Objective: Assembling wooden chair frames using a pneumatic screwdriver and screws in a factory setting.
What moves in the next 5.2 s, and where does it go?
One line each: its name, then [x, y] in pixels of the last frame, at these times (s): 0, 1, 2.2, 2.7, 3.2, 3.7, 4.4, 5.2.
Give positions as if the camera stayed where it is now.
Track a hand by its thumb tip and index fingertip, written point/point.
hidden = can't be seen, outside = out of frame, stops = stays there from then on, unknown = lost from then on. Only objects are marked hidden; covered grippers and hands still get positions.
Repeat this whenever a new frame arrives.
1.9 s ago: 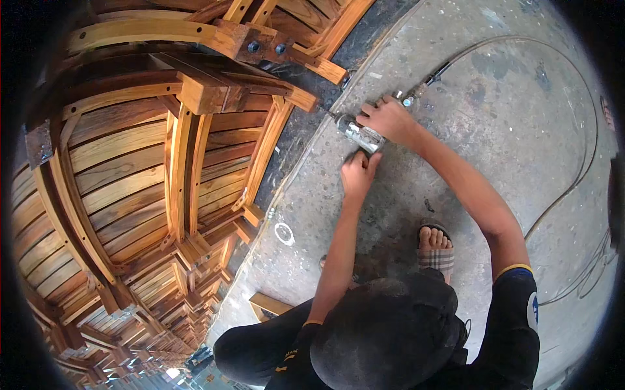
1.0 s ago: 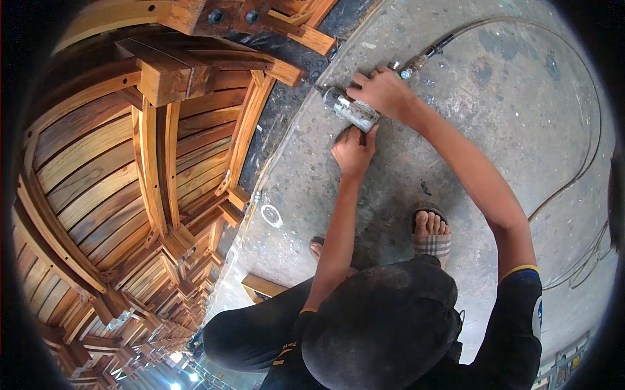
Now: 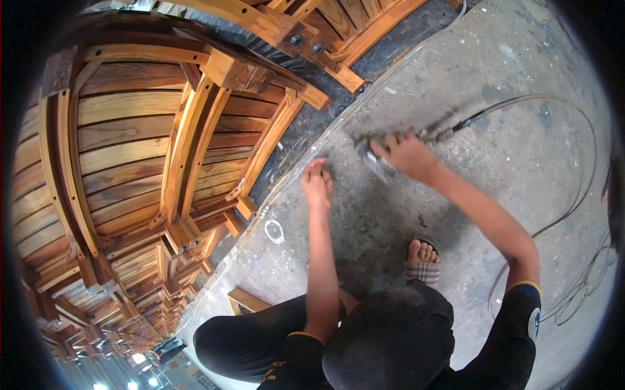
silver pneumatic screwdriver: [377, 160] [385, 230] [403, 220] [396, 214] [401, 212] [380, 230] [343, 259] [320, 256]
handful of black caps and screws: hidden hidden hidden hidden [285, 307] [292, 262] [292, 247] [262, 255]
left hand: [314, 159]/[323, 160] [316, 120]/[306, 123] [300, 146]/[301, 147] [230, 332]/[236, 332] [281, 300]/[276, 291] [289, 251]/[295, 241] [290, 236]/[299, 231] [265, 241]/[274, 238]
right hand: [398, 158]/[376, 143] [407, 229]/[393, 220] [425, 218]/[412, 200] [416, 220]/[405, 197] [415, 219]/[409, 202] [403, 226]/[387, 218] [369, 251]/[350, 248] [341, 246]/[322, 243]

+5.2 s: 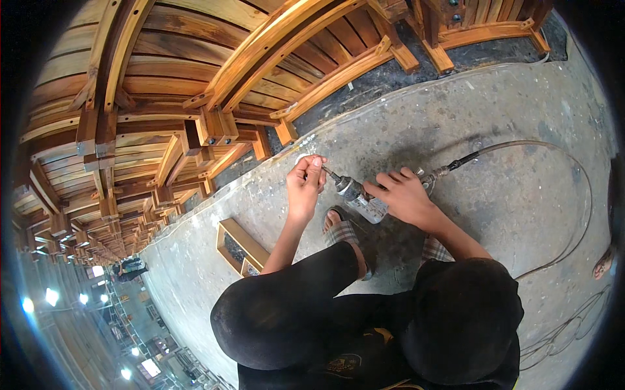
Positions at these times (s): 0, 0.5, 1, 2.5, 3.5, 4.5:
silver pneumatic screwdriver: [362, 200] [366, 206] [364, 215] [370, 221] [378, 207] [428, 139]
handful of black caps and screws: [307, 175] [313, 222] [301, 188] [321, 203] hidden hidden
left hand: [318, 161]/[326, 163] [309, 207]/[319, 208] [298, 169]/[311, 175] [329, 179]/[324, 188] [347, 163]/[341, 172] [415, 84]/[410, 97]
right hand: [387, 198]/[371, 188] [390, 203]/[373, 194] [387, 212]/[371, 204] [389, 219]/[381, 214] [397, 208]/[389, 200] [448, 155]/[441, 132]

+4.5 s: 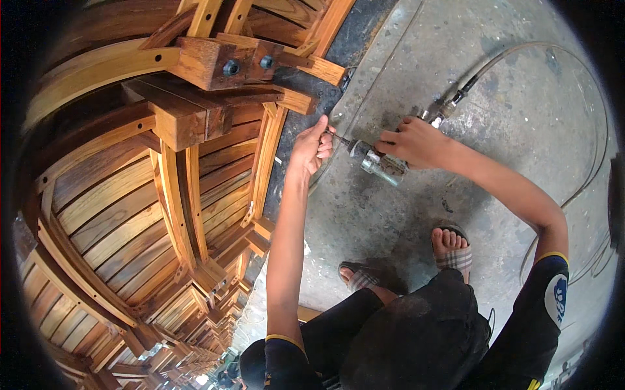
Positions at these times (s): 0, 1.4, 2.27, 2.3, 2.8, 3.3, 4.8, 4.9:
silver pneumatic screwdriver: [378, 163] [370, 139] [364, 132] stops
left hand: [326, 118]/[333, 132] [329, 103]/[324, 113] [283, 115]/[262, 107] [285, 114]/[263, 105] [288, 112]/[262, 105] [290, 114]/[266, 104] [369, 140]/[346, 139] [376, 142]/[346, 139]
right hand: [408, 161]/[385, 146] [395, 132]/[376, 124] [390, 120]/[373, 117] [392, 120]/[375, 117] [389, 118]/[376, 117] [388, 115]/[374, 114] [384, 118]/[367, 111] [384, 119]/[366, 111]

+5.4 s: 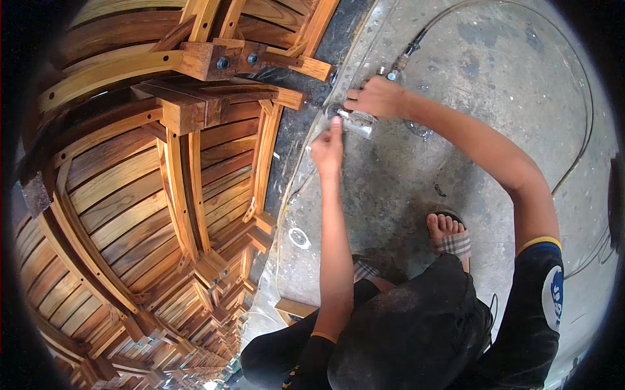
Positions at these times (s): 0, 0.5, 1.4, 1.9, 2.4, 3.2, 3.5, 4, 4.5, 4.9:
silver pneumatic screwdriver: [353, 121] [349, 121] [475, 203] hidden hidden [395, 224] [373, 185] [396, 217] [415, 218] [367, 217]
handful of black caps and screws: hidden hidden hidden [353, 219] [327, 211] [344, 176] [316, 177] [266, 221] [254, 234] [246, 243]
left hand: [335, 122]/[340, 142] [356, 122]/[352, 147] [388, 148]/[380, 152] [344, 211]/[347, 207] [322, 199]/[320, 191] [330, 163]/[336, 155] [302, 166]/[310, 159] [225, 195]/[260, 193] [244, 186]/[275, 202] [200, 211]/[239, 199]
right hand: [370, 108]/[357, 104] [366, 110]/[354, 106] [478, 206]/[468, 190] [348, 233]/[324, 237] [569, 235]/[572, 212] [435, 210]/[411, 187] [413, 195]/[380, 179] [411, 227]/[403, 201] [420, 232]/[408, 215] [379, 229]/[370, 208]

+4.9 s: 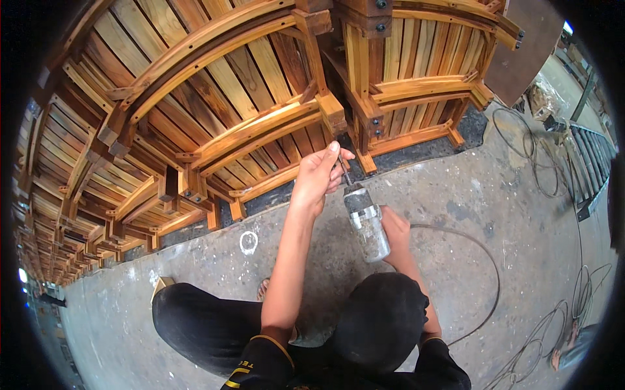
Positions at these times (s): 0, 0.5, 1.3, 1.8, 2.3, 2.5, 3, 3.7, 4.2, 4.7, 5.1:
silver pneumatic screwdriver: [366, 224] [354, 227] [338, 242] [331, 240] [334, 238] [334, 237] [340, 234] [347, 201] [346, 186] stops
handful of black caps and screws: [301, 183] [285, 184] [283, 181] [278, 185] [284, 181] [287, 182] [296, 184] [316, 163] [326, 153] stops
black foot cap with screw: hidden hidden [286, 163] [285, 158] [288, 157] [293, 159] [304, 164] [334, 148] [337, 136] stops
left hand: [335, 145]/[348, 161] [280, 160]/[296, 160] [275, 153]/[291, 155] [275, 151]/[289, 159] [280, 149]/[299, 157] [285, 150]/[303, 161] [299, 154]/[310, 168] [330, 141]/[337, 156] [331, 143]/[343, 144] stops
right hand: [365, 236]/[373, 219] [353, 225]/[359, 208] [340, 253]/[344, 229] [334, 255]/[336, 225] [335, 256]/[339, 225] [336, 254]/[340, 225] [341, 245]/[344, 225] [340, 216]/[346, 196] [338, 200]/[346, 180] stops

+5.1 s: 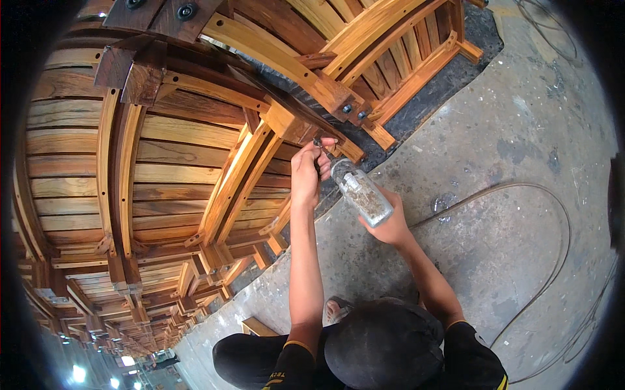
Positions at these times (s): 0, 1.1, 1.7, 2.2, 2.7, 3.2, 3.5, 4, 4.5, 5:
silver pneumatic screwdriver: [362, 193] [365, 184] [363, 176] [373, 195] [392, 256] [399, 251] [397, 252] [382, 253] [383, 244] [386, 245]
handful of black caps and screws: [317, 167] [335, 246] [343, 254] [338, 255] [312, 257] [318, 250] [319, 252] [314, 251] [308, 251] [300, 250]
left hand: [318, 152]/[333, 144] [332, 233]/[338, 225] [346, 245]/[347, 230] [341, 246]/[340, 233] [305, 235]/[306, 222] [320, 238]/[315, 218] [305, 231]/[316, 229] [287, 225]/[305, 231] [280, 217]/[302, 219] [281, 221]/[299, 220]
right hand: [358, 217]/[359, 188] [364, 207]/[361, 194] [363, 201]/[368, 181] [370, 220]/[372, 203] [385, 284]/[379, 275] [388, 279]/[383, 266] [389, 283]/[383, 271] [377, 287]/[370, 269] [371, 276]/[365, 263] [370, 278]/[365, 264]

